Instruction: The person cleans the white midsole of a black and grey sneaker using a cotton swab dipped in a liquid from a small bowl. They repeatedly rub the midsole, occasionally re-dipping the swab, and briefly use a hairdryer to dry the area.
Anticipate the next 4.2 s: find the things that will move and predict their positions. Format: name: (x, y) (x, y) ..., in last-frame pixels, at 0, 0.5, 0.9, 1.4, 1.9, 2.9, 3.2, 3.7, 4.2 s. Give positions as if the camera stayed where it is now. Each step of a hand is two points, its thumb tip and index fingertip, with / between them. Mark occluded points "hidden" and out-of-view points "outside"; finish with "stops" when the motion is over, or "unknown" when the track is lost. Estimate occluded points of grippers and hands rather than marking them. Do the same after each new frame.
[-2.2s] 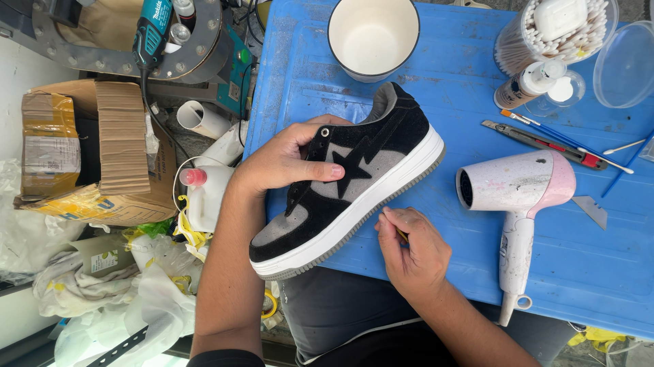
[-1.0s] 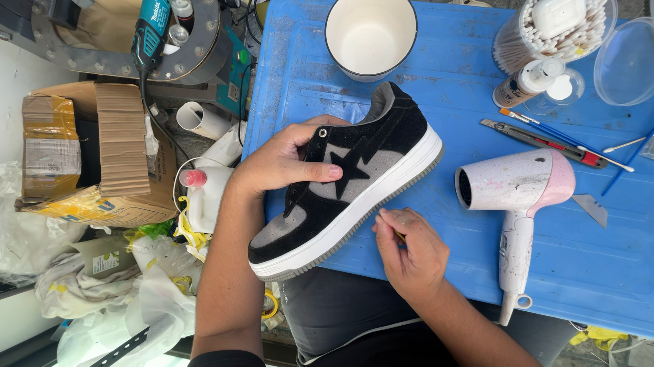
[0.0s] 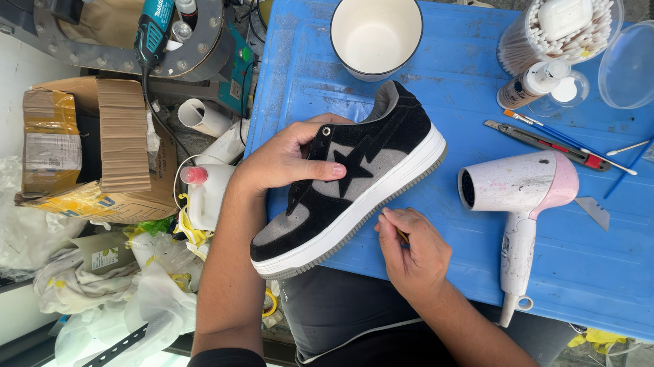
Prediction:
thin yellow-handled detail tool: (401, 234) (399, 236) (408, 240) (409, 248) (409, 247) (400, 234) stops
right hand: (383, 216)/(386, 212) (380, 218)/(384, 214) (391, 224)/(397, 223) (388, 231)/(396, 234) (387, 230)/(394, 229) (380, 216)/(386, 212) stops

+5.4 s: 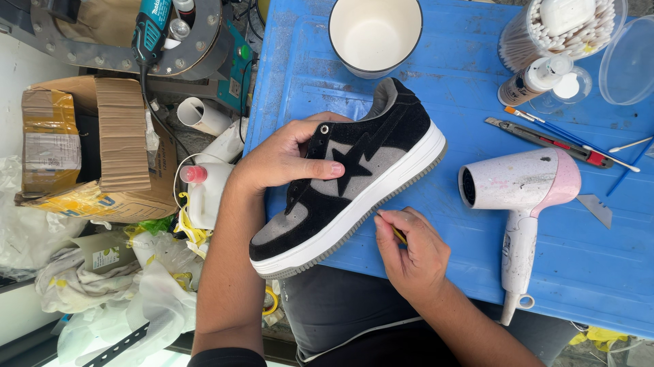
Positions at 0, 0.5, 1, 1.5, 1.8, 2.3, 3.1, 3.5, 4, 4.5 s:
thin yellow-handled detail tool: (398, 233) (396, 234) (395, 236) (396, 233) (396, 234) (396, 235) (405, 248) (401, 251) (409, 240) (418, 229)
right hand: (378, 216)/(384, 212) (378, 217)/(384, 212) (376, 219)/(382, 215) (378, 217)/(384, 213) (377, 219)/(383, 214) (376, 218)/(382, 214) (385, 232)/(394, 233) (378, 235)/(385, 238) (387, 224)/(393, 221) (422, 232)/(419, 219)

